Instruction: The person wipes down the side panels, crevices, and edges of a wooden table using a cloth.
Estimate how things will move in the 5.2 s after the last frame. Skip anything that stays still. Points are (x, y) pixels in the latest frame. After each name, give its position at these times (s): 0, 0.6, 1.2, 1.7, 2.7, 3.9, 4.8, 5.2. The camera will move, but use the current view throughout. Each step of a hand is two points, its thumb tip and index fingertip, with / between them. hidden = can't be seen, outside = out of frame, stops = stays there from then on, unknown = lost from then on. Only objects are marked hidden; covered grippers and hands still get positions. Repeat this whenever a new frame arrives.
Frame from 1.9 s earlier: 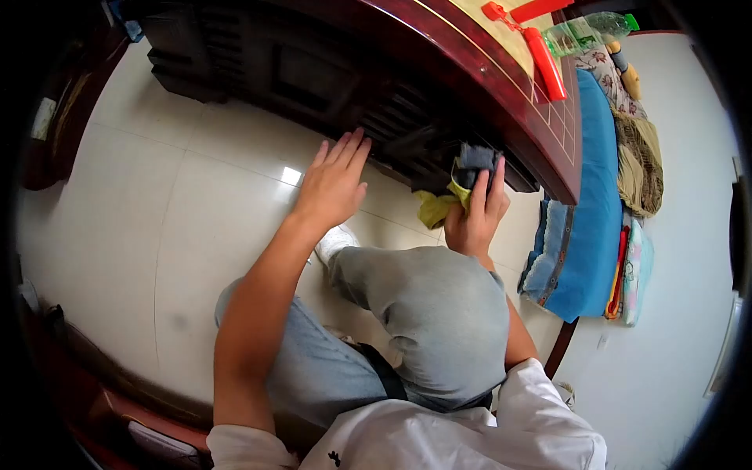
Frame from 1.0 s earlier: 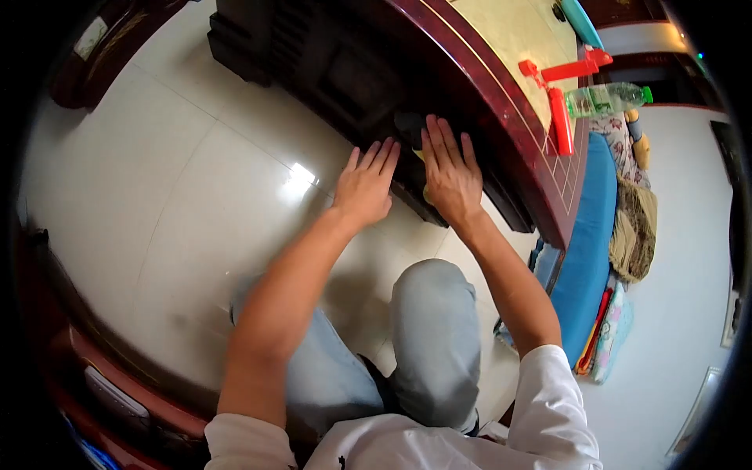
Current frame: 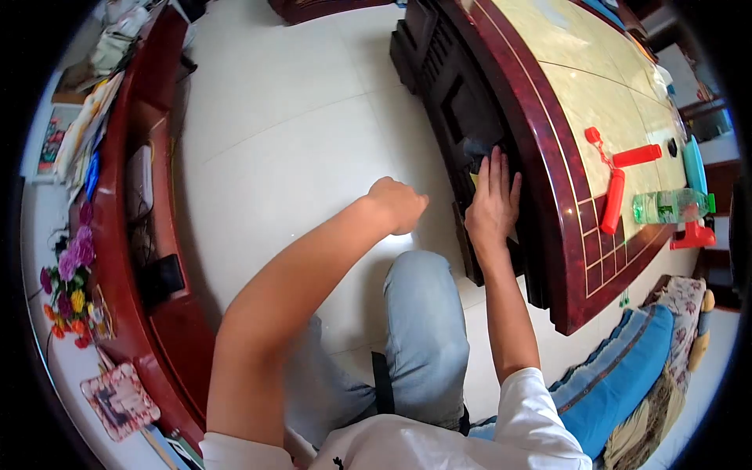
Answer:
yellow and gray cleaning cloth: (475, 167) (443, 187) (457, 189) (456, 207) (477, 186) (457, 192) (450, 181) (442, 185)
left hand: (405, 224)/(414, 201) (435, 222)/(429, 202) (437, 200)/(449, 193) (446, 192)/(463, 193) (448, 209)/(460, 206) (440, 196)/(452, 199) (431, 191)/(443, 195) (452, 189)/(457, 194)
right hand: (483, 188)/(489, 157) (446, 194)/(453, 172) (455, 198)/(468, 187) (461, 221)/(451, 192) (479, 226)/(501, 193) (456, 215)/(486, 188) (448, 194)/(475, 170) (448, 209)/(447, 200)

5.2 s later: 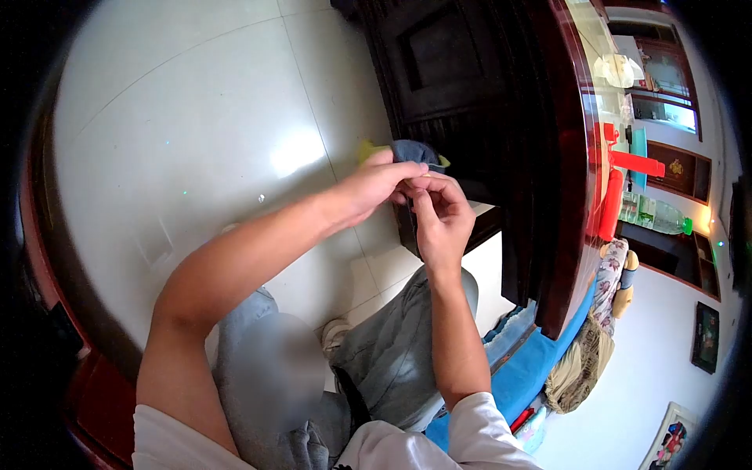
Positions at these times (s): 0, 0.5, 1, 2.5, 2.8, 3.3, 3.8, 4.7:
yellow and gray cleaning cloth: (407, 154) (430, 143) (409, 138) (395, 145) (386, 131) (386, 125) (393, 114) (393, 174)
left hand: (424, 163)/(426, 168) (455, 183)/(451, 167) (437, 159)/(436, 141) (418, 165)/(412, 155) (407, 142)/(403, 130) (406, 137)/(400, 123) (396, 128)/(392, 117) (409, 210)/(409, 195)
right hand: (416, 191)/(417, 178) (454, 200)/(452, 192) (462, 205)/(461, 198) (467, 208)/(466, 202) (466, 209)/(464, 204) (465, 207)/(463, 201) (463, 200)/(462, 193) (491, 230)/(493, 220)

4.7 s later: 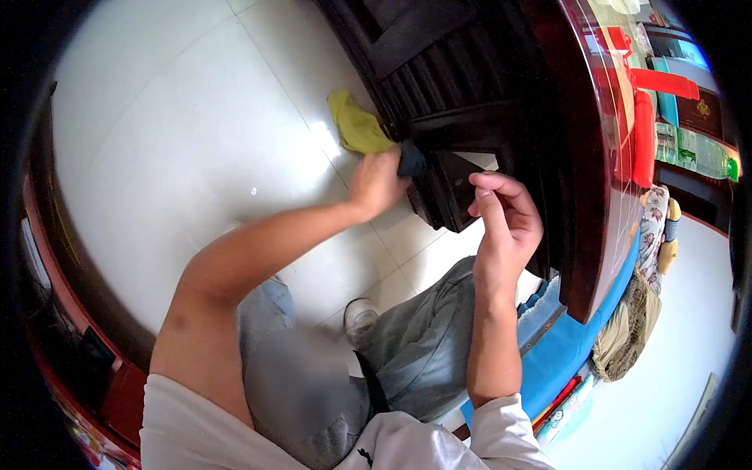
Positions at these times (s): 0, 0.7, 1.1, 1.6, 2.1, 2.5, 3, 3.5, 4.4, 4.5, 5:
yellow and gray cleaning cloth: (376, 139) (394, 146) (402, 195) (444, 178) (421, 227) (436, 164) (394, 128) (458, 138) (480, 124) (484, 133) (488, 225)
left hand: (403, 176)/(399, 159) (406, 161)/(400, 143) (432, 234)/(443, 215) (428, 186)/(447, 175) (429, 269)/(435, 261) (429, 177)/(435, 145) (391, 161)/(419, 147) (469, 205)/(499, 197) (513, 175)/(537, 162) (514, 196)/(537, 184) (482, 286)/(500, 283)
right hand: (480, 187)/(480, 174) (491, 186)/(489, 174) (494, 181)/(492, 168) (390, 312)/(381, 298) (414, 304)/(409, 289) (415, 259)/(411, 252) (421, 214)/(412, 204) (421, 246)/(407, 240) (426, 285)/(420, 278) (461, 289)/(463, 282) (500, 266)/(506, 246)

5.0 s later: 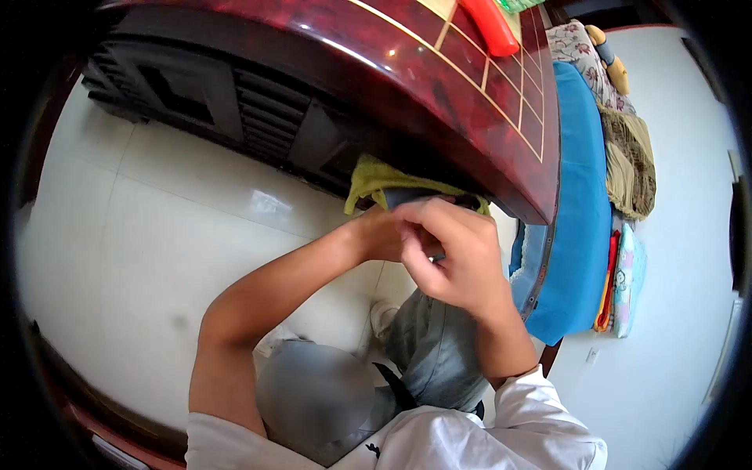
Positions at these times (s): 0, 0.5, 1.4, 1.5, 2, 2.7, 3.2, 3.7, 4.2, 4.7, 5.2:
yellow and gray cleaning cloth: (405, 190) (466, 250) (474, 251) (477, 251) (476, 247) (453, 127) (407, 202) (463, 166) (549, 166) (562, 148) (564, 173)
left hand: (438, 244)/(453, 231) (492, 263)/(505, 247) (470, 235)/(478, 222) (471, 240)/(476, 224) (408, 265)/(384, 232) (520, 292)/(515, 237) (523, 283)/(509, 247) (538, 264)/(518, 225) (551, 208)/(547, 162) (577, 164)/(581, 148) (571, 218)/(574, 186)
right hand: (415, 237)/(404, 218) (463, 295)/(486, 233) (475, 257)/(475, 229) (479, 253)/(474, 224) (480, 248)/(474, 227) (455, 124)/(454, 111) (413, 210)/(404, 196) (476, 135)/(459, 135) (556, 171)/(537, 144) (549, 162)/(550, 144) (559, 173)/(547, 154)

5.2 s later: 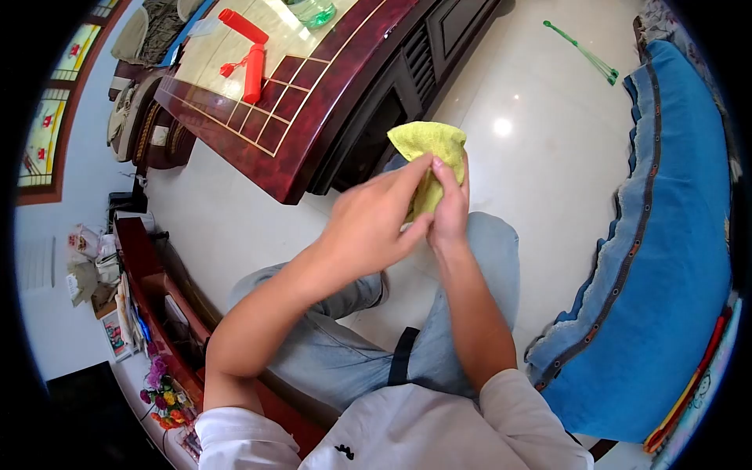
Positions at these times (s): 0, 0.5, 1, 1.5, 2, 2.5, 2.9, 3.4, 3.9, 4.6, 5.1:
yellow and gray cleaning cloth: (429, 155) (401, 156) (334, 186) (332, 193) (330, 186) (352, 147) (407, 60) (370, 120) (371, 145) (402, 75) (401, 130)
left hand: (421, 218)/(427, 171) (303, 200)/(290, 131) (304, 214)/(290, 138) (321, 218)/(293, 136) (322, 217)/(293, 137) (349, 160)/(348, 96) (367, 156)/(385, 102) (363, 244)/(354, 214) (353, 235)/(340, 213) (348, 245)/(362, 228) (357, 250)/(368, 229)
right hand: (433, 157)/(439, 135) (389, 157)/(399, 150) (320, 193)/(331, 161) (324, 206)/(327, 171) (317, 197)/(325, 171) (338, 151)/(354, 138) (397, 54)/(412, 51) (363, 117)/(373, 109) (349, 136)/(370, 124) (396, 71)/(405, 63) (413, 121)/(416, 119)

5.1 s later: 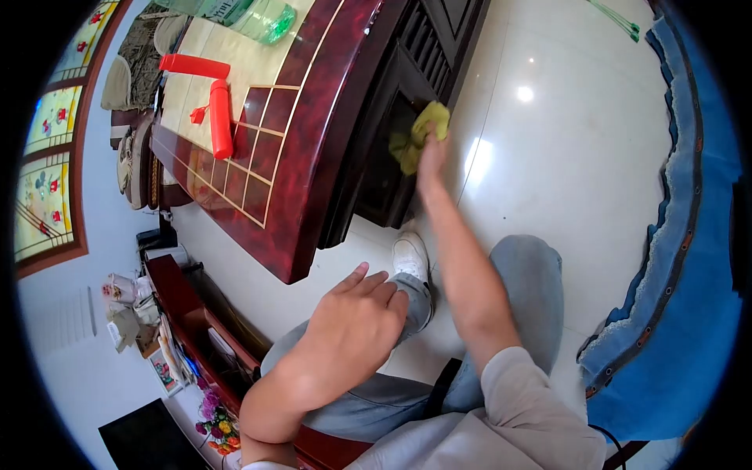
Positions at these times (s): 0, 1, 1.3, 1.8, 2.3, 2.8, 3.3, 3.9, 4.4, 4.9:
yellow and gray cleaning cloth: (421, 134) (430, 166) (415, 198) (442, 105) (432, 115) (481, 138) (480, 53) outside (454, 20) (424, 32)
left hand: (386, 319)/(397, 291) (407, 326)/(415, 301) (403, 323)/(411, 297) (420, 340)/(430, 310) (415, 222)/(438, 168) (384, 66)/outside (364, 33)/outside (375, 45)/(416, 15) (501, 131)/(499, 90) (445, 78)/(454, 79)
right hand: (432, 123)/(435, 117) (439, 156)/(432, 151) (420, 195)/(422, 188) (445, 92)/(444, 89) (440, 97)/(433, 100) (492, 117)/(482, 115) (485, 25)/(478, 33) outside (445, 5)/(445, 9) (409, 30)/(411, 19)

